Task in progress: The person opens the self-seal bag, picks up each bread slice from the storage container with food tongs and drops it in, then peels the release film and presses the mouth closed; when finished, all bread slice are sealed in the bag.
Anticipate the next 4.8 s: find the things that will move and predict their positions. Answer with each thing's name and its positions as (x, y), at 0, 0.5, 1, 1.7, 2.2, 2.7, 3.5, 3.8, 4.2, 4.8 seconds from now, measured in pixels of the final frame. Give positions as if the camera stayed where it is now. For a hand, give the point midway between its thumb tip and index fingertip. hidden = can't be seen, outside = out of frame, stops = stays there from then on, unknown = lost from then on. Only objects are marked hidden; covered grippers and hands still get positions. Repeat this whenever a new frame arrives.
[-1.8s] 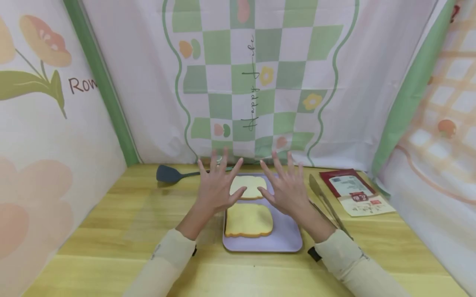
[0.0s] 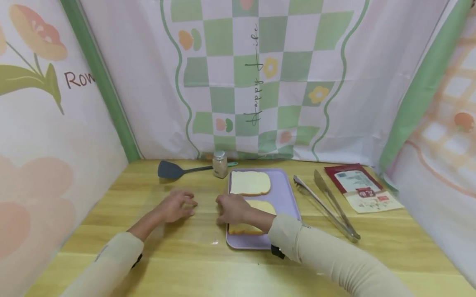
left hand: (205, 209) (205, 211) (203, 207) (204, 200) (201, 200) (197, 201) (187, 207) (186, 206) (185, 204) (183, 202)
right hand: (227, 212) (227, 214) (228, 219) (225, 214) (225, 213) (222, 210) (223, 214) (224, 214) (218, 208) (215, 210)

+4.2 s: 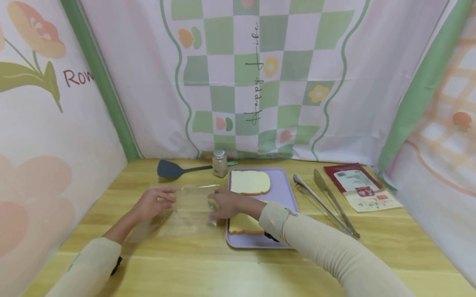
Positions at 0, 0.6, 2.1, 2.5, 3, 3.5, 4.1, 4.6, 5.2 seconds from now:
right hand: (218, 208) (215, 209) (220, 215) (220, 214) (223, 214) (238, 209) (276, 209) (307, 204) (323, 203)

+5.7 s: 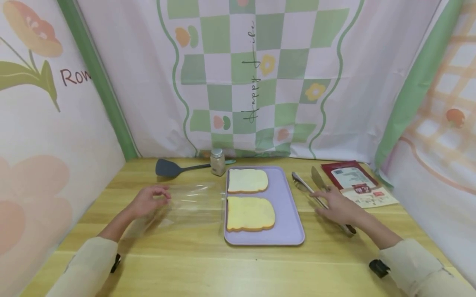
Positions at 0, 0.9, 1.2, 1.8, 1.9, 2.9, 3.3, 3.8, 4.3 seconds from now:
metal food tongs: (326, 200) (321, 201) (321, 202) (322, 214) (322, 214) (322, 217) (321, 217) (317, 213) (309, 211)
right hand: (322, 203) (319, 192) (318, 193) (320, 205) (320, 205) (321, 209) (319, 211) (316, 208) (308, 208)

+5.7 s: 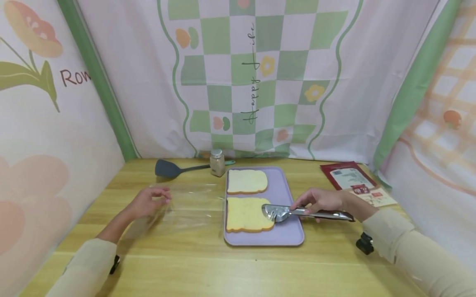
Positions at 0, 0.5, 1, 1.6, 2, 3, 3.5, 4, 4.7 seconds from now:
metal food tongs: (307, 214) (310, 214) (312, 211) (304, 206) (295, 209) (290, 209) (281, 210) (271, 212) (258, 211)
yellow bread slice: (250, 214) (251, 214) (251, 211) (244, 198) (236, 203) (231, 207) (224, 207) (215, 207) (204, 207)
right hand: (307, 213) (309, 213) (311, 210) (305, 204) (296, 206) (289, 206) (281, 206) (271, 207) (259, 206)

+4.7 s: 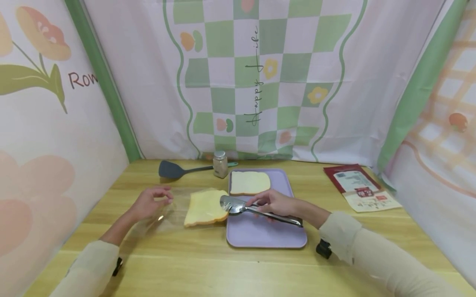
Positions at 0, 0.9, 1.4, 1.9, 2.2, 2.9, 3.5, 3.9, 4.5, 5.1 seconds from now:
metal food tongs: (261, 213) (245, 215) (242, 215) (238, 215) (240, 217) (241, 217) (246, 218) (238, 213) (248, 212) (271, 207)
yellow bread slice: (207, 208) (192, 209) (190, 207) (186, 207) (187, 210) stops
right hand: (261, 208) (246, 210) (242, 209) (239, 210) (240, 211) (242, 212) (246, 212) (239, 207) (248, 206) (272, 201)

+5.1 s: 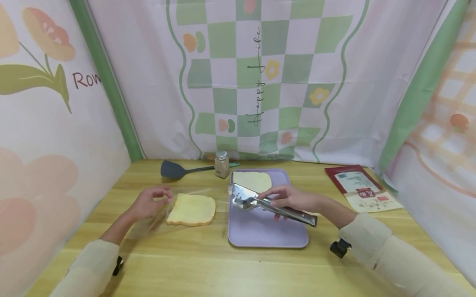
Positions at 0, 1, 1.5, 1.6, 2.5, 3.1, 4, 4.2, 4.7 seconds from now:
metal food tongs: (272, 207) (305, 200) (312, 198) (312, 198) (306, 196) (304, 194) (299, 193) (298, 191) (295, 190)
right hand: (273, 201) (307, 194) (314, 191) (314, 191) (309, 189) (307, 187) (300, 188) (300, 186) (296, 186)

